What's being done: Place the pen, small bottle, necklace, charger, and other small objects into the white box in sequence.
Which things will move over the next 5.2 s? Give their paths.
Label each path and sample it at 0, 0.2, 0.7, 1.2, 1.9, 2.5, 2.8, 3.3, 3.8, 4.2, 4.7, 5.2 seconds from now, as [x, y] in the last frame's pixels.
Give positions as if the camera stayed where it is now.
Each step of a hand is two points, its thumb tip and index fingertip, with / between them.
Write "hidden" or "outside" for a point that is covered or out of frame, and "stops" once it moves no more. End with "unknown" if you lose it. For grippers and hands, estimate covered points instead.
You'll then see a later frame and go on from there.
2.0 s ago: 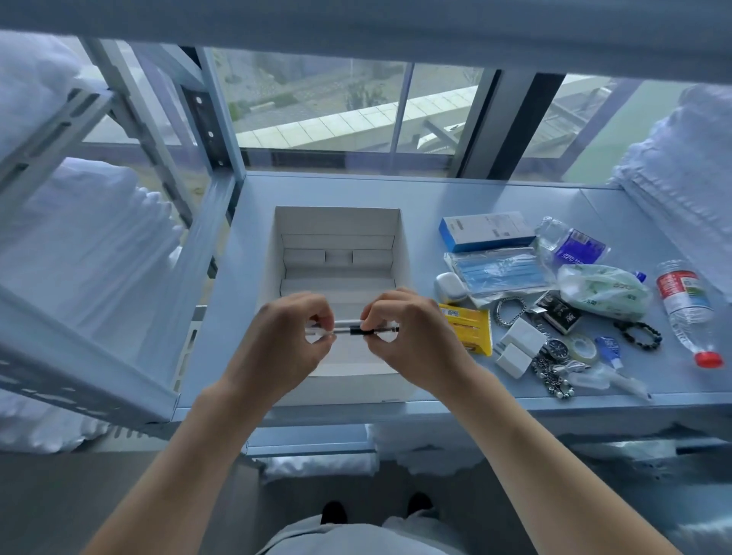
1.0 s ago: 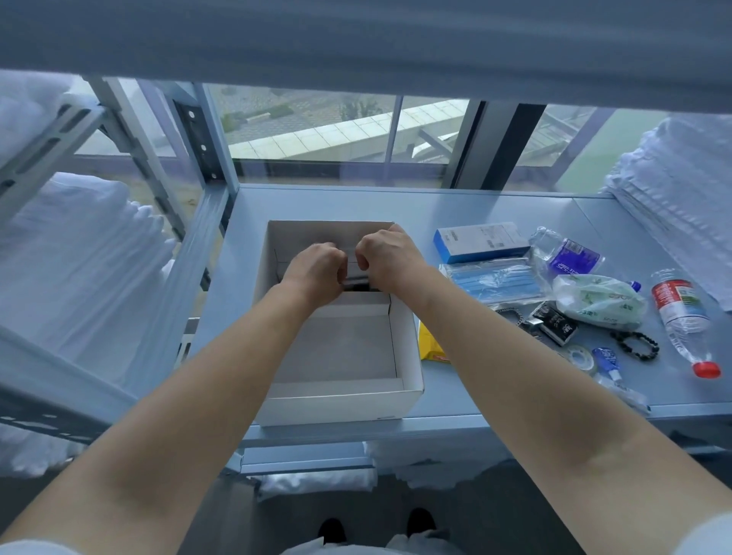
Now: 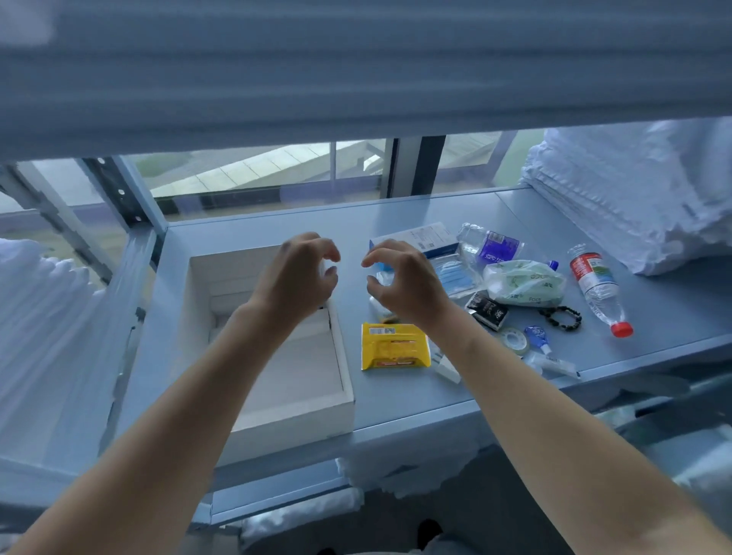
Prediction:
small blue bottle: [538, 339] [538, 339] [538, 339] [539, 340] [540, 315] [393, 280] [300, 292] [240, 303] [237, 314] stops
left hand: [331, 267]/[335, 259] [398, 272]/[404, 263] [509, 304]/[514, 301] [535, 330]/[536, 325] [539, 322]/[539, 309] [393, 295]/[396, 273] [295, 305]/[294, 286] [235, 304]/[229, 294] [229, 310]/[212, 292] [238, 308]/[231, 282] [336, 277]/[333, 257] [473, 297]/[472, 282]
right hand: [373, 278]/[368, 268] [433, 283]/[427, 272] [546, 323]/[538, 309] [551, 345]/[528, 331] [551, 325]/[553, 308] [408, 293]/[404, 272] [311, 302]/[307, 284] [245, 312]/[243, 297] [248, 320]/[233, 282] [280, 301]/[259, 274] [365, 277]/[357, 253] [519, 313]/[514, 293]

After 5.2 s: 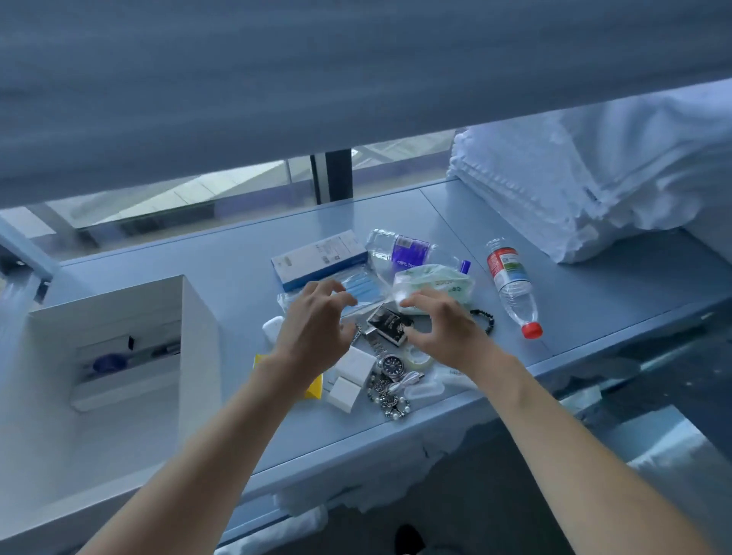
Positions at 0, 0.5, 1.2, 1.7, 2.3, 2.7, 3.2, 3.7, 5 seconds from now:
silver chain necklace: [388, 398] [388, 398] [375, 386] [391, 351] [388, 331] [390, 342] [357, 336] [237, 326] [151, 343]
left hand: [350, 321]/[352, 303] [392, 376]/[396, 360] [354, 392]/[366, 377] [389, 365]/[380, 334] [372, 341]/[376, 333] [391, 322]/[398, 310] [343, 332]/[348, 328] [208, 338]/[202, 336] [90, 344]/[107, 342]
right hand: [408, 330]/[405, 308] [445, 378]/[435, 359] [394, 388]/[395, 392] [395, 328]/[391, 320] [425, 308]/[420, 301] [394, 365]/[396, 351] [371, 345]/[373, 347] [252, 325]/[249, 327] [160, 326]/[138, 333]

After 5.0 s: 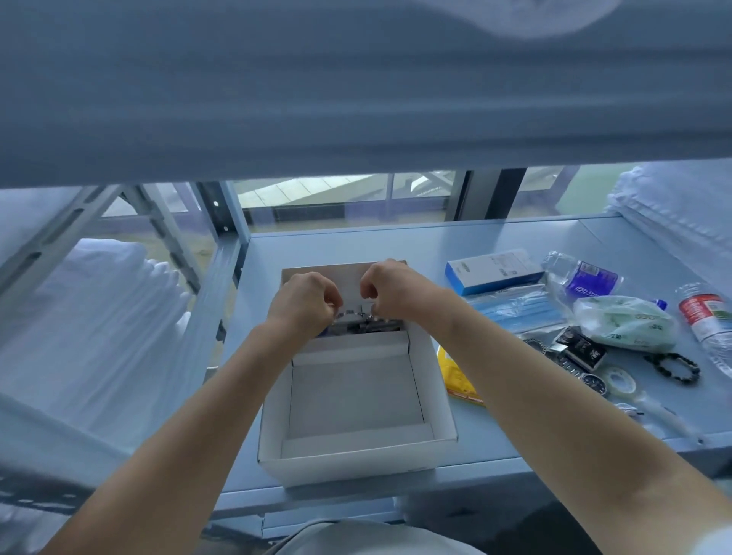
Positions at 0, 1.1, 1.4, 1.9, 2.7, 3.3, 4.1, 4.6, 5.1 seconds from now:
coiled white cable: [607, 410] [607, 410] [607, 410] [607, 410] [607, 410] [615, 409] [596, 377] [477, 323] [319, 315]
small translucent plastic case: [629, 435] [629, 435] [629, 435] [629, 435] [629, 435] [628, 435] [623, 392] [524, 329] [391, 312]
left hand: [329, 306]/[342, 307] [495, 314]/[494, 285] [568, 334]/[564, 297] [587, 358]/[576, 337] [610, 389]/[604, 365] [625, 412]/[619, 405] [600, 383]/[602, 378] [473, 332]/[477, 324] [313, 327]/[312, 320]
right hand: [383, 303]/[368, 304] [531, 316]/[522, 282] [617, 337]/[607, 301] [641, 367]/[627, 339] [644, 399]/[634, 369] [637, 411]/[629, 401] [649, 398]/[646, 387] [543, 334]/[540, 321] [405, 316]/[404, 307]

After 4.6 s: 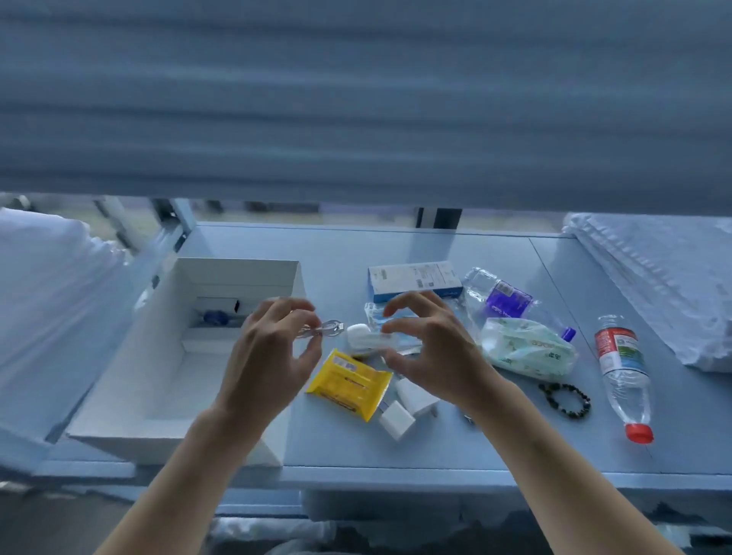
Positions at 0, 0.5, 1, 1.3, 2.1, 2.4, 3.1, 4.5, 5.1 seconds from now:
coiled white cable: [324, 330] [193, 306] [207, 317] [211, 318] [221, 320] hidden hidden hidden hidden
small translucent plastic case: [374, 341] [256, 309] [240, 306] [243, 306] hidden hidden hidden hidden hidden
slim white tube: [534, 446] [534, 446] [534, 446] [534, 446] [534, 446] [534, 446] [534, 446] [417, 350] [239, 296]
left hand: [313, 338]/[315, 330] [183, 317]/[182, 310] [208, 314]/[206, 303] [196, 307]/[204, 300] [206, 304]/[212, 288] [266, 301]/[276, 288] [472, 376]/[481, 364] [395, 346]/[403, 333] [233, 299]/[233, 288]
right hand: [382, 348]/[385, 335] [264, 315]/[267, 307] [244, 296]/[246, 290] [246, 302]/[247, 294] [260, 301]/[261, 283] [334, 309]/[335, 290] [529, 407]/[530, 385] [425, 359]/[430, 347] [251, 296]/[255, 288]

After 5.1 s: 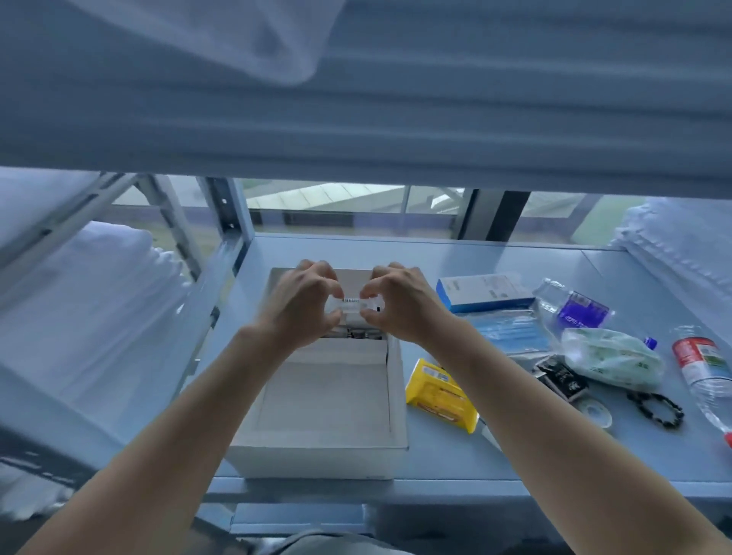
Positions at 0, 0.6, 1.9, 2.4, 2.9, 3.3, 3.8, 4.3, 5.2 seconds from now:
slim white tube: [353, 306] [360, 318] [385, 331] hidden hidden hidden hidden hidden hidden
dark beaded bracelet: [655, 409] [655, 409] [655, 409] [655, 409] [651, 412] [676, 430] [637, 371] [439, 321] [308, 319]
left hand: [343, 309]/[341, 298] [358, 320]/[359, 309] [512, 322]/[516, 306] [638, 379]/[643, 365] [652, 420]/[651, 403] [671, 441]/[667, 403] [621, 376]/[628, 366] [435, 336]/[430, 326] [283, 317]/[294, 319]
right hand: [362, 306]/[362, 298] [380, 309]/[371, 311] [536, 352]/[536, 326] [685, 422]/[691, 397] [681, 432]/[675, 429] [699, 440]/[698, 440] [675, 383]/[679, 379] [462, 324]/[461, 322] [326, 321]/[320, 323]

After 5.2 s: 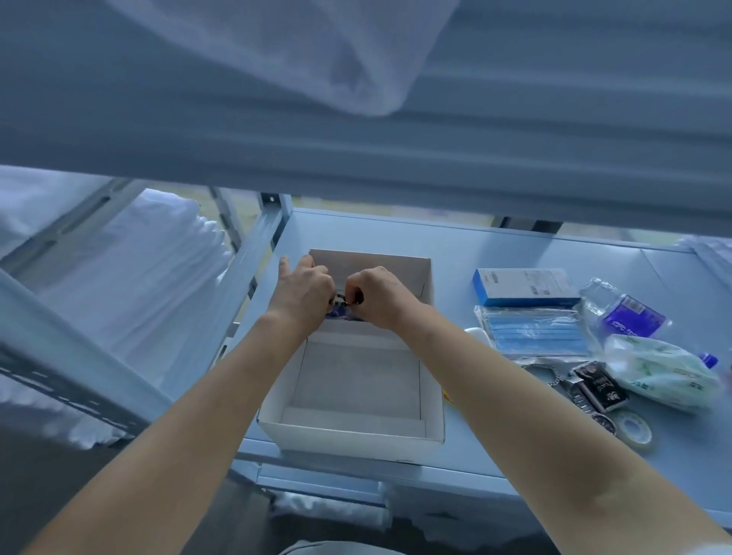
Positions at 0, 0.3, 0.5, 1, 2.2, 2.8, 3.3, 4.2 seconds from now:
dark beaded bracelet: [341, 301] [337, 310] [351, 313] [351, 313] [351, 313] [351, 313] hidden hidden
silver open bangle: [540, 375] [540, 375] [540, 375] hidden [540, 371] [542, 341] [441, 296] [375, 312]
left hand: [316, 297]/[327, 299] [312, 299]/[324, 298] [309, 298]/[323, 298] [353, 293]/[355, 285] [540, 371]/[541, 368] [540, 358]/[533, 320] [433, 301]/[441, 284] [355, 305]/[362, 289]
right hand: [358, 305]/[352, 306] [363, 307]/[355, 306] [374, 303]/[359, 302] [408, 303]/[403, 290] [559, 385]/[550, 379] [567, 344]/[569, 348] [460, 306]/[462, 307] [401, 301]/[389, 297]

